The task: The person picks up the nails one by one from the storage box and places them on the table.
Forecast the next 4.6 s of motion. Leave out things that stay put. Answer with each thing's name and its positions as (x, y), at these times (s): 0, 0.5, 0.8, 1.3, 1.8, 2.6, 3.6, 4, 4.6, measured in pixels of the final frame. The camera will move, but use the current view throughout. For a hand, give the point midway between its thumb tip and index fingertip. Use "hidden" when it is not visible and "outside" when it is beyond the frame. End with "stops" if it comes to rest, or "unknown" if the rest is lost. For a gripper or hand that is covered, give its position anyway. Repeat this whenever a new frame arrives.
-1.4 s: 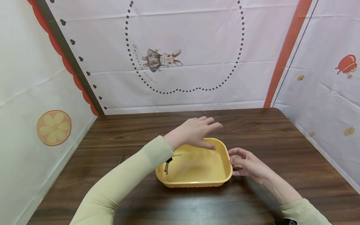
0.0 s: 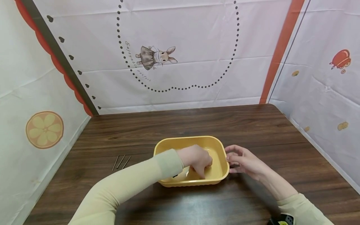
thin dark metal nail: hidden hidden hidden (209, 178) (208, 178) (207, 178) (201, 158) (193, 145) (175, 137)
left hand: (200, 175) (200, 176) (199, 175) (201, 175) (199, 176) (198, 177) (191, 161) (181, 148) (166, 141)

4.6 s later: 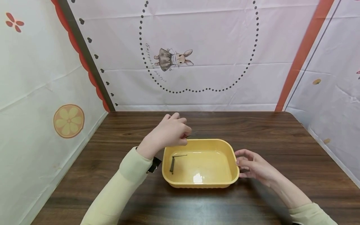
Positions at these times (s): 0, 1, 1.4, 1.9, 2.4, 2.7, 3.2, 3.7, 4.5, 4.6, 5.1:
thin dark metal nail: (187, 137) hidden hidden (145, 153) (144, 157) (142, 157) stops
left hand: (179, 140) (151, 146) (143, 156) (137, 162) (136, 165) (133, 165) (133, 164) (135, 164) (137, 166) (137, 165) (142, 147)

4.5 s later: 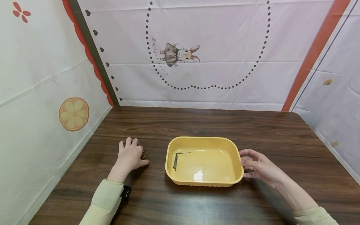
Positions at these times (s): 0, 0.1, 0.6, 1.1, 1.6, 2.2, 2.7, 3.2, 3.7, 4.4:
left hand: (141, 162) (142, 162) (147, 144) (150, 135) (156, 130) (160, 130) (162, 133) (160, 137) (163, 142) (165, 145)

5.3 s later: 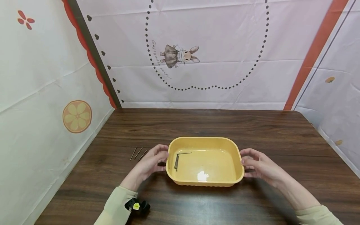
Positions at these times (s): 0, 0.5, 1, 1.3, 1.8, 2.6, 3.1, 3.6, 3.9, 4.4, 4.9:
right hand: (238, 158) (238, 159) (239, 157) (241, 156) (242, 150) (244, 144) (242, 144) (243, 146) (242, 145) (240, 143) (238, 138)

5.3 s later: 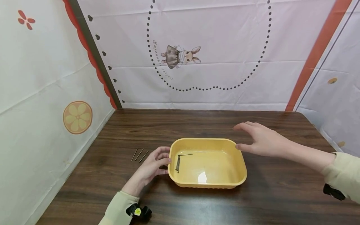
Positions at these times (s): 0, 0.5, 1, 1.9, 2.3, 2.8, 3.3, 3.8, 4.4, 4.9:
right hand: (233, 138) (223, 137) (213, 141) (199, 147) (194, 149) (187, 151) (181, 155) (176, 160) (174, 164) (175, 165)

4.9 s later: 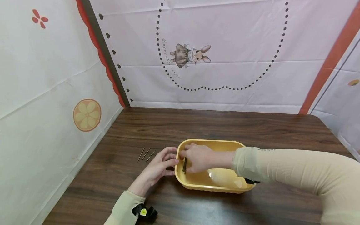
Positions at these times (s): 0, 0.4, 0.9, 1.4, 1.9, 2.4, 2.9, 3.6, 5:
thin dark metal nail: (184, 164) (184, 164) (184, 164) hidden hidden hidden hidden hidden (195, 156)
right hand: (183, 167) (185, 168) (183, 165) (181, 168) (181, 171) (180, 170) (181, 170) (186, 168) (197, 157)

